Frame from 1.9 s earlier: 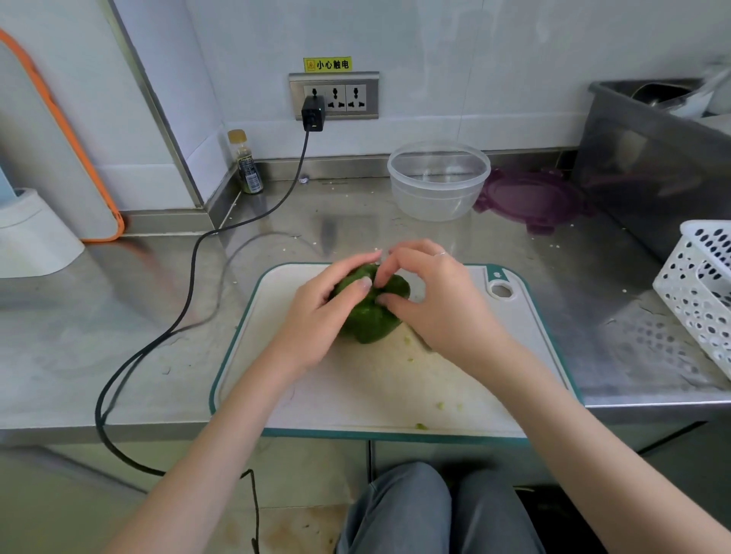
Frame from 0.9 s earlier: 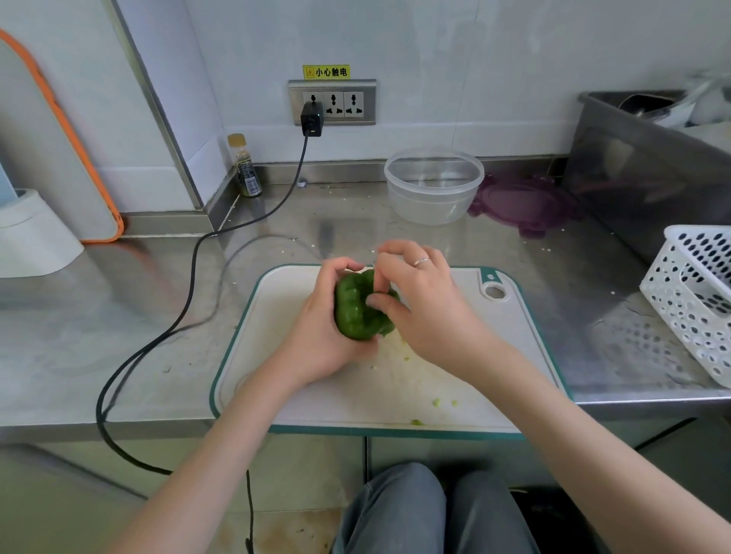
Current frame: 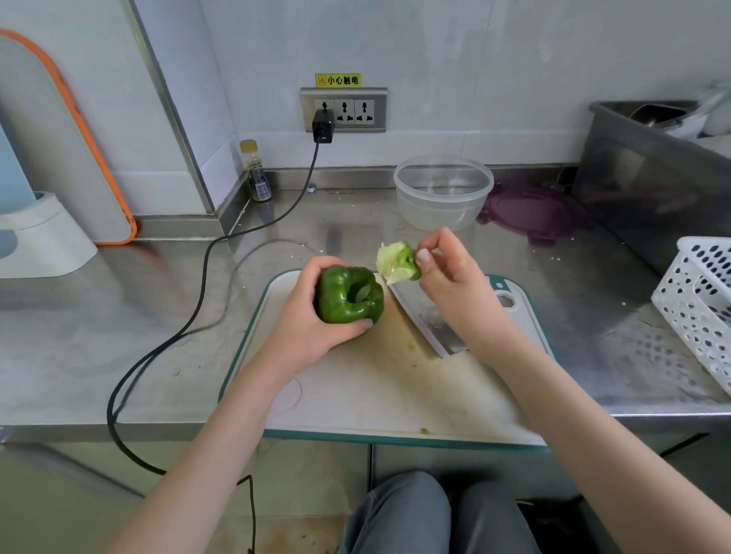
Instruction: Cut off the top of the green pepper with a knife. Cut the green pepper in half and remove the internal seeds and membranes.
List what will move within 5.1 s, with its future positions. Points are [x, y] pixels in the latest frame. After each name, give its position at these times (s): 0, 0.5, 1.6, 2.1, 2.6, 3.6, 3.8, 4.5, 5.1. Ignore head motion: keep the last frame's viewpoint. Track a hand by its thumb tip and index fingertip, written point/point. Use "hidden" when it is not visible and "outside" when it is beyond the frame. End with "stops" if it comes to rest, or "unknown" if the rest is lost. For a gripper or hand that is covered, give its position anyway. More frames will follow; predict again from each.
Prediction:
green bell pepper: [348, 295] [351, 293] [370, 302] [370, 298] [368, 305] [364, 301] [367, 302] [363, 303] [362, 306]
pepper stem with seed core: [399, 263] [408, 244] [394, 254] stops
black-handled cleaver: [440, 327] [440, 327] [440, 327] [475, 328] [434, 324] [401, 290] [396, 288] [406, 286] [396, 286]
left hand: [372, 326]/[349, 272] [370, 325]/[353, 267] [379, 333]/[371, 267] [370, 320]/[360, 265] [376, 321]/[356, 269] [368, 309]/[359, 273] [368, 309]/[362, 272] [360, 306]/[354, 273] [361, 302]/[357, 272]
right hand: [418, 250]/[420, 264] [422, 229]/[429, 240] [470, 339]/[509, 323] [486, 337]/[488, 322] [443, 306]/[457, 334] [408, 280]/[424, 304] [404, 276]/[418, 299] [415, 282]/[428, 299] [413, 285]/[416, 301]

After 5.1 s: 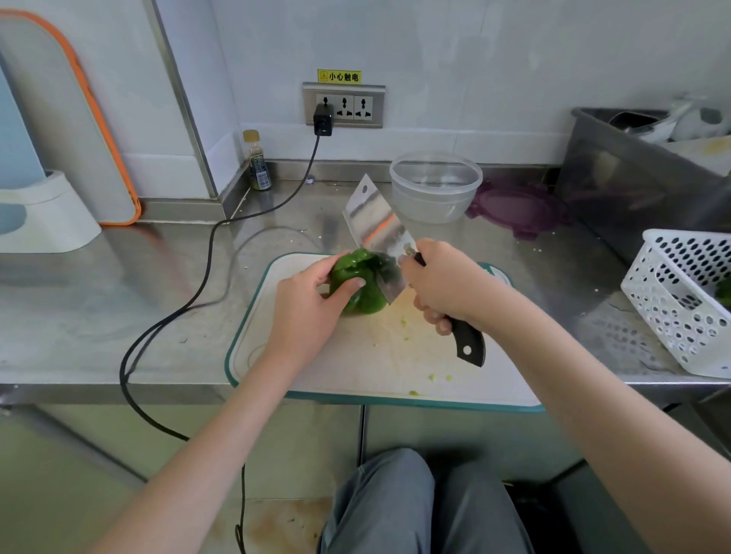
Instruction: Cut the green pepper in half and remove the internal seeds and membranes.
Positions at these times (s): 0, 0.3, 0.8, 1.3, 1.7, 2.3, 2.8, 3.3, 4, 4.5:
green bell pepper: [360, 282] [360, 283] [356, 286] [324, 275] [322, 286] [367, 246] [386, 232] [370, 228] [359, 215] [356, 225]
black-handled cleaver: [395, 249] [388, 249] [365, 269] [396, 292] [453, 276] [499, 300] [471, 261] stops
left hand: [359, 278]/[356, 251] [361, 282]/[355, 255] [358, 287]/[353, 259] [332, 285]/[326, 245] [299, 277]/[313, 242] [339, 215]/[352, 213] [368, 216]/[372, 208] [355, 220]/[356, 205] [357, 206]/[366, 210] [341, 203]/[356, 211]
right hand: [407, 261]/[410, 274] [398, 265]/[404, 281] [380, 284]/[384, 293] [412, 291]/[420, 309] [461, 275]/[470, 296] [512, 289]/[520, 321] [376, 232]/[400, 226] [368, 239]/[396, 227] [360, 211]/[377, 191] [361, 220]/[369, 226]

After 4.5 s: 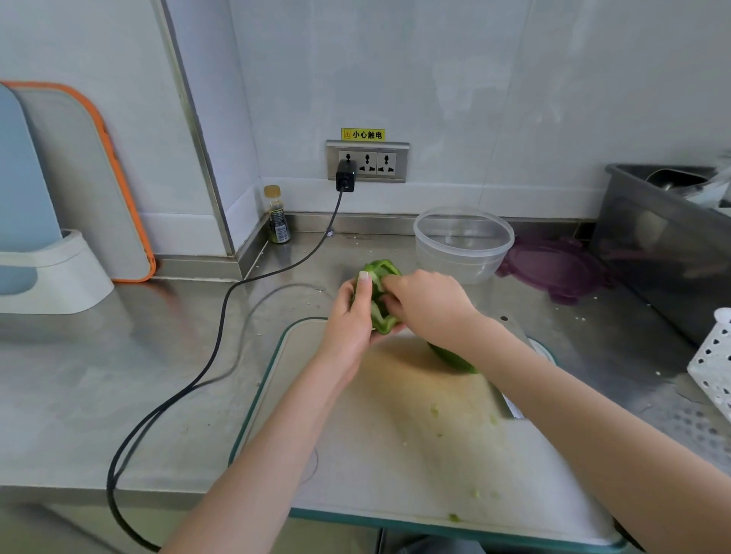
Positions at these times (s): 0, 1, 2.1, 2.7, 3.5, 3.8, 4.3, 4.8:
green bell pepper: [380, 295] [374, 298] [371, 285] [374, 285] [375, 283] [366, 279] [398, 278] [369, 267]
left hand: [365, 272]/[381, 280] [359, 281]/[373, 286] [351, 282]/[372, 280] [351, 274]/[386, 276] [351, 275]/[377, 275] [374, 308]/[370, 268] [340, 270]/[369, 293] [345, 239]/[363, 268]
right hand: [386, 289]/[395, 296] [366, 288]/[383, 275] [364, 298]/[374, 296] [360, 298]/[367, 311] [418, 285]/[397, 284] [398, 269]/[397, 266] [419, 282]/[393, 242] [391, 263]/[387, 223]

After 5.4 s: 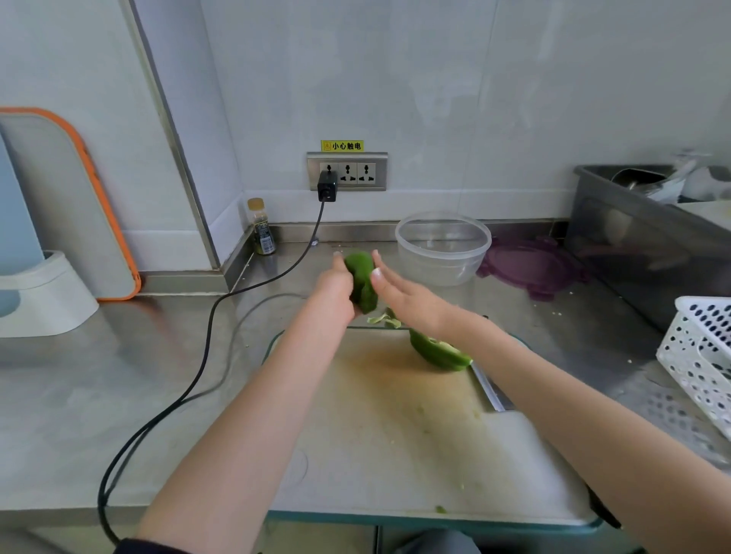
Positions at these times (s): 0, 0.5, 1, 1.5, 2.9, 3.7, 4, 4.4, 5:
green bell pepper: [362, 281] [371, 370] [342, 334] stops
green bell pepper half: [440, 350] [435, 349] [433, 326] [430, 318] [409, 310] [407, 304] [405, 304] [407, 302] [401, 297]
left hand: [340, 248]/[362, 274] [384, 366]/[358, 359] [434, 304]/[408, 300] [401, 282]/[413, 294] [395, 288]/[428, 291] [396, 287]/[407, 284] [404, 285]/[411, 280] [402, 282]/[408, 269] [381, 272]/[401, 273]
right hand: [374, 263]/[376, 239] [411, 350]/[424, 309] [449, 292]/[440, 282] [448, 292]/[453, 292] [412, 299]/[419, 318] [428, 275]/[433, 282] [411, 288]/[425, 292] [408, 287]/[415, 294] [440, 261]/[451, 280]

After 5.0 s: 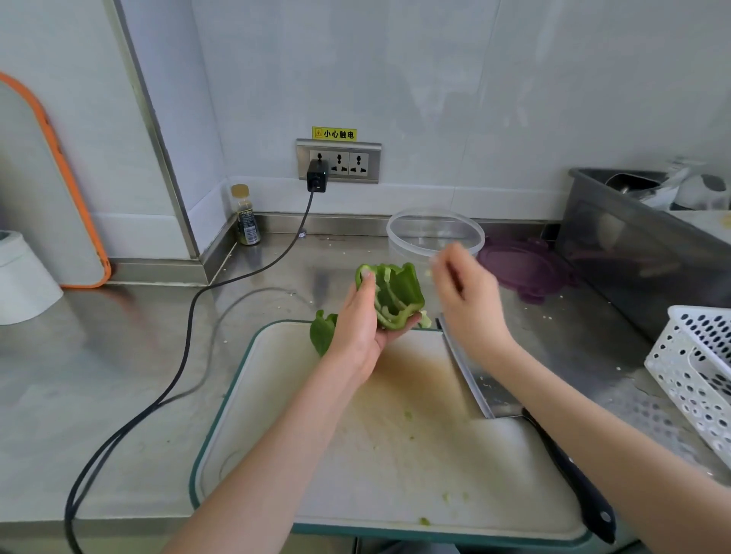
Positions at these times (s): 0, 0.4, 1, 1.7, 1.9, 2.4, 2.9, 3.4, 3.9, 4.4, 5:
green bell pepper half: [392, 296] [388, 292] [390, 293] [393, 291] [390, 293] [391, 295] [389, 295] [390, 294] [383, 292] [384, 283] [395, 290]
left hand: [371, 269]/[393, 270] [378, 268]/[387, 264] [388, 277]/[403, 269] [380, 279]/[399, 260] [379, 279]/[404, 270] [376, 274]/[400, 266] [369, 270]/[394, 259] [374, 268]/[406, 275] [354, 262]/[390, 278] [353, 253]/[375, 244] [356, 262]/[367, 270]
right hand: [435, 260]/[444, 280] [417, 270]/[422, 277] [403, 271]/[411, 279] [386, 301]/[399, 293] [381, 301]/[387, 296] [386, 310]/[391, 311] [380, 290]/[392, 305] [388, 272]/[398, 287] [397, 267]/[406, 283] [425, 265]/[426, 277] [403, 273]/[396, 264]

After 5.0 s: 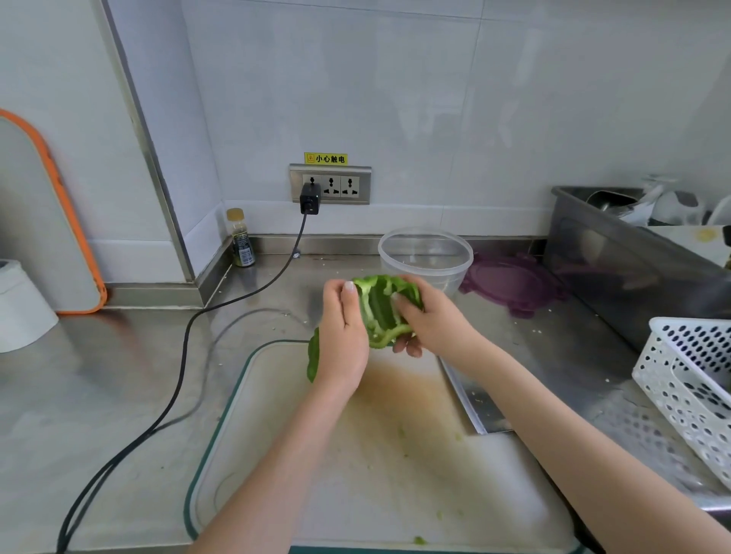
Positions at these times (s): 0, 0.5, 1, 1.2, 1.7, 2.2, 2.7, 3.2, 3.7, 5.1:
green bell pepper half: [386, 310] [382, 292] [397, 271] [408, 284] [406, 282] [410, 292] [405, 295] [397, 295] [400, 300] [429, 404]
black-handled cleaver: [488, 410] [488, 410] [488, 410] [488, 410] [488, 410] [488, 410] [488, 410] [488, 410] [488, 410] [486, 395]
left hand: [348, 283]/[358, 291] [357, 267]/[363, 287] [374, 247]/[382, 262] [407, 258]/[400, 272] [401, 262]/[399, 277] [409, 258]/[411, 282] [407, 267]/[407, 281] [380, 256]/[392, 299] [409, 253]/[412, 272] [448, 401]/[408, 358]
right hand: [394, 293]/[386, 284] [430, 291]/[415, 224] [438, 236]/[432, 241] [413, 268]/[410, 278] [424, 229]/[421, 211] [409, 262]/[402, 275] [402, 266]/[405, 275] [422, 246]/[443, 205] [409, 296]/[405, 289] [482, 395]/[504, 383]

